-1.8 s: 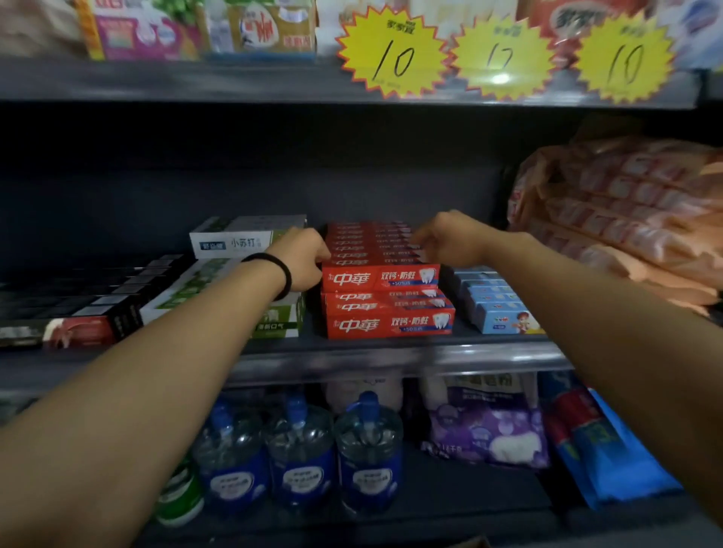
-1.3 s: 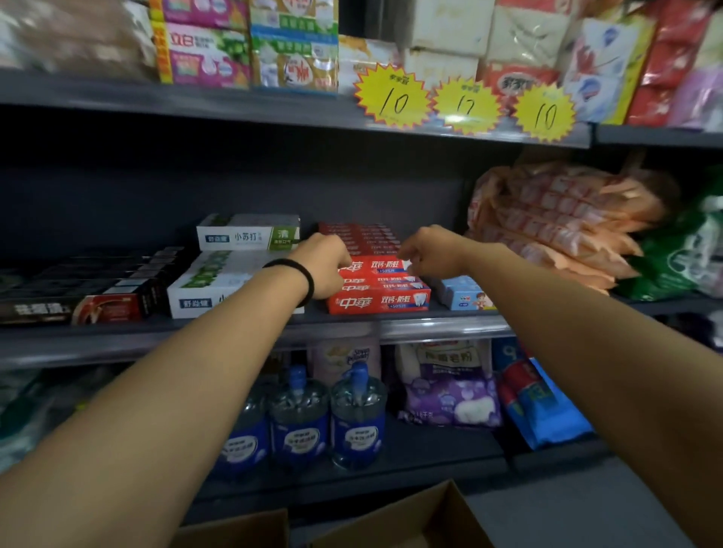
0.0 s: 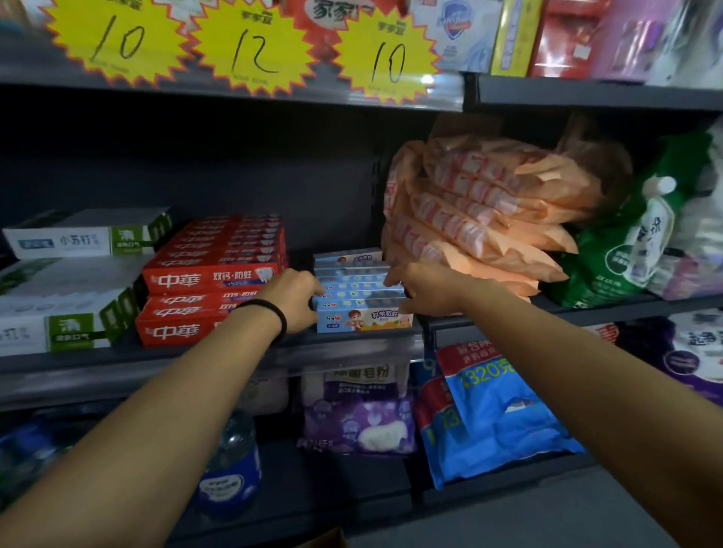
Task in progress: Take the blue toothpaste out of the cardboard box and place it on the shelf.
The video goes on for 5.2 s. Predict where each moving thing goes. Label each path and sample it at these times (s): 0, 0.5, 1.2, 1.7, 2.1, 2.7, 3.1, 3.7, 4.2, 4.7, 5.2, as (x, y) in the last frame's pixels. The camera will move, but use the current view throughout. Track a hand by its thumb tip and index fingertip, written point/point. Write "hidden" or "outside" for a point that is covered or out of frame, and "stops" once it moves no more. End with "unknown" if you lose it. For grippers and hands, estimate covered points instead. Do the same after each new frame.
left hand: (318, 313)/(323, 292) (327, 312)/(326, 298) (318, 273)/(326, 272) (318, 254)/(324, 252) (319, 253)/(323, 257) (319, 254)/(325, 253) (317, 254)/(325, 256) (317, 259)/(321, 260) (312, 277)/(320, 272) stops
right hand: (398, 306)/(383, 277) (395, 309)/(381, 290) (393, 264)/(379, 265) (381, 251)/(365, 241) (375, 250)/(360, 239) (380, 249)/(368, 250) (379, 251)/(366, 254) (387, 255)/(368, 251) (404, 273)/(390, 271) stops

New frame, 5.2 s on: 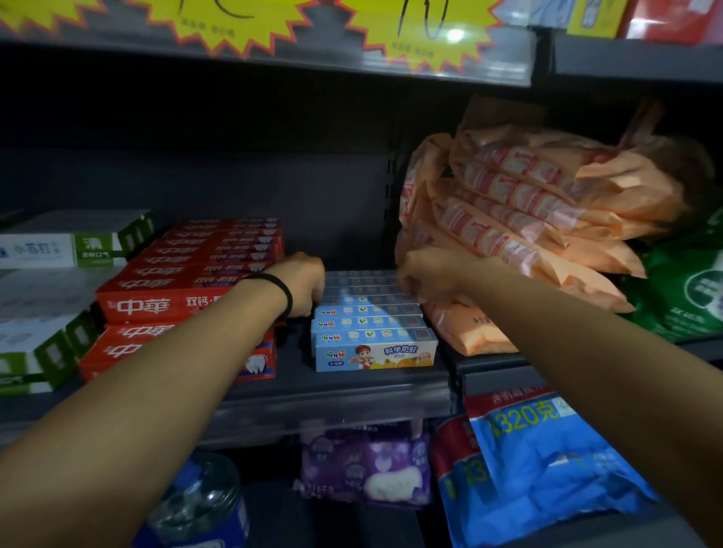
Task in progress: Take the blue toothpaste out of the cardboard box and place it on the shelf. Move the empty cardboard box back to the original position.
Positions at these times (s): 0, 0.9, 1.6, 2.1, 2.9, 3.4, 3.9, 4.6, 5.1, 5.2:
left hand: (308, 306)/(320, 296) (314, 326)/(326, 316) (327, 350)/(335, 328) (324, 345)/(329, 336) (313, 533)/(307, 473) outside outside outside outside outside
right hand: (422, 291)/(407, 293) (432, 316)/(419, 313) (428, 337)/(419, 324) (426, 336)/(416, 321) (375, 473)/(367, 399) outside outside outside outside outside

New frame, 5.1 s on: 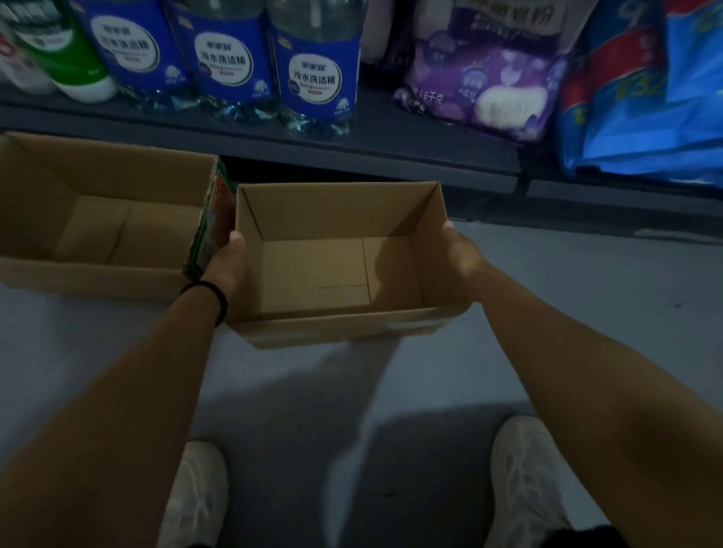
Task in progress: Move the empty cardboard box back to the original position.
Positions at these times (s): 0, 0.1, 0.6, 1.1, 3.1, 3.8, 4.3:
plain brown cardboard box: (346, 262) (352, 260) (374, 233) hidden hidden hidden hidden
left hand: (234, 228)/(232, 247) (240, 217)/(236, 238) (252, 172)/(264, 209) unknown
right hand: (450, 217)/(440, 235) (458, 218)/(448, 235) (516, 207)/(500, 228) unknown

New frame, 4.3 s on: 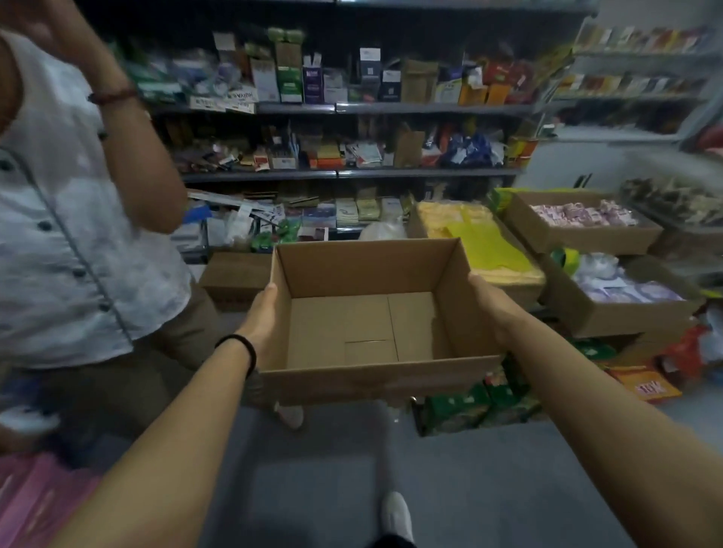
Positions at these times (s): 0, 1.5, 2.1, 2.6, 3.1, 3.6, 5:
plain brown cardboard box: (375, 320) (252, 149) (232, 198) (229, 248) (224, 246) (211, 199) hidden
left hand: (268, 281)/(266, 289) (205, 144)/(208, 157) (199, 187)/(202, 200) (197, 237)/(199, 250) (199, 238)/(199, 244) (223, 186)/(223, 184) (198, 276)/(234, 282)
right hand: (468, 267)/(468, 288) (293, 139)/(295, 154) (270, 199)/(270, 210) (264, 246)/(268, 253) (259, 243)/(265, 249) (242, 189)/(255, 187) (179, 299)/(173, 329)

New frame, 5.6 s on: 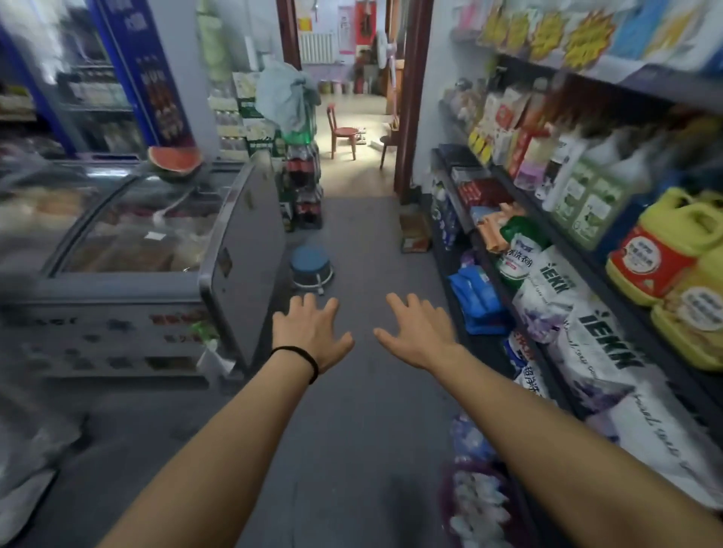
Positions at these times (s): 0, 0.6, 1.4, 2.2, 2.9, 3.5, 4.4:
cardboard box with green printed side: (415, 232) (415, 232) (415, 232) (415, 232) (415, 232) (414, 231) (417, 189)
left hand: (352, 330)/(332, 302) (363, 192)/(356, 184) (383, 126)/(382, 123) (423, 137)/(426, 137) (416, 202)/(415, 204) (415, 215)/(415, 217) (425, 168)/(425, 174)
right hand: (375, 328)/(389, 296) (384, 192)/(397, 182) (394, 133)/(405, 130) (430, 141)/(438, 145) (419, 214)/(423, 222) (422, 234)/(422, 242) (424, 192)/(420, 202)

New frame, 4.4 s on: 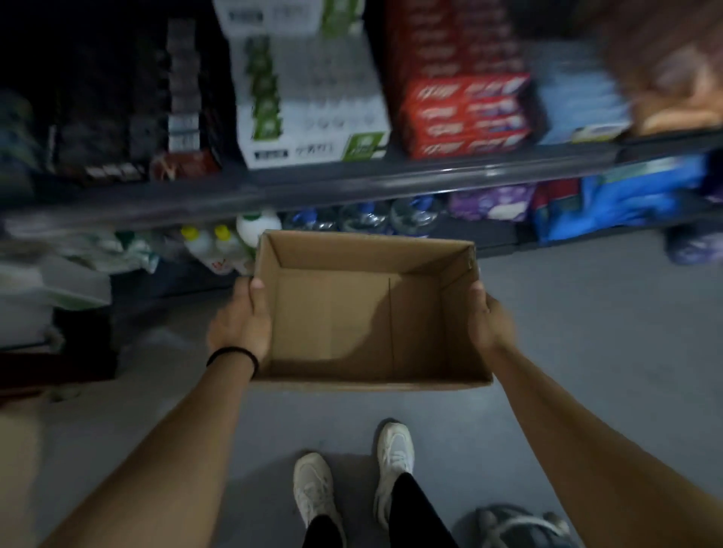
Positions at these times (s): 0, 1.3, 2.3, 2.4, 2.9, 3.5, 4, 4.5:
cardboard box with green printed side: (368, 312) outside outside outside outside outside outside outside

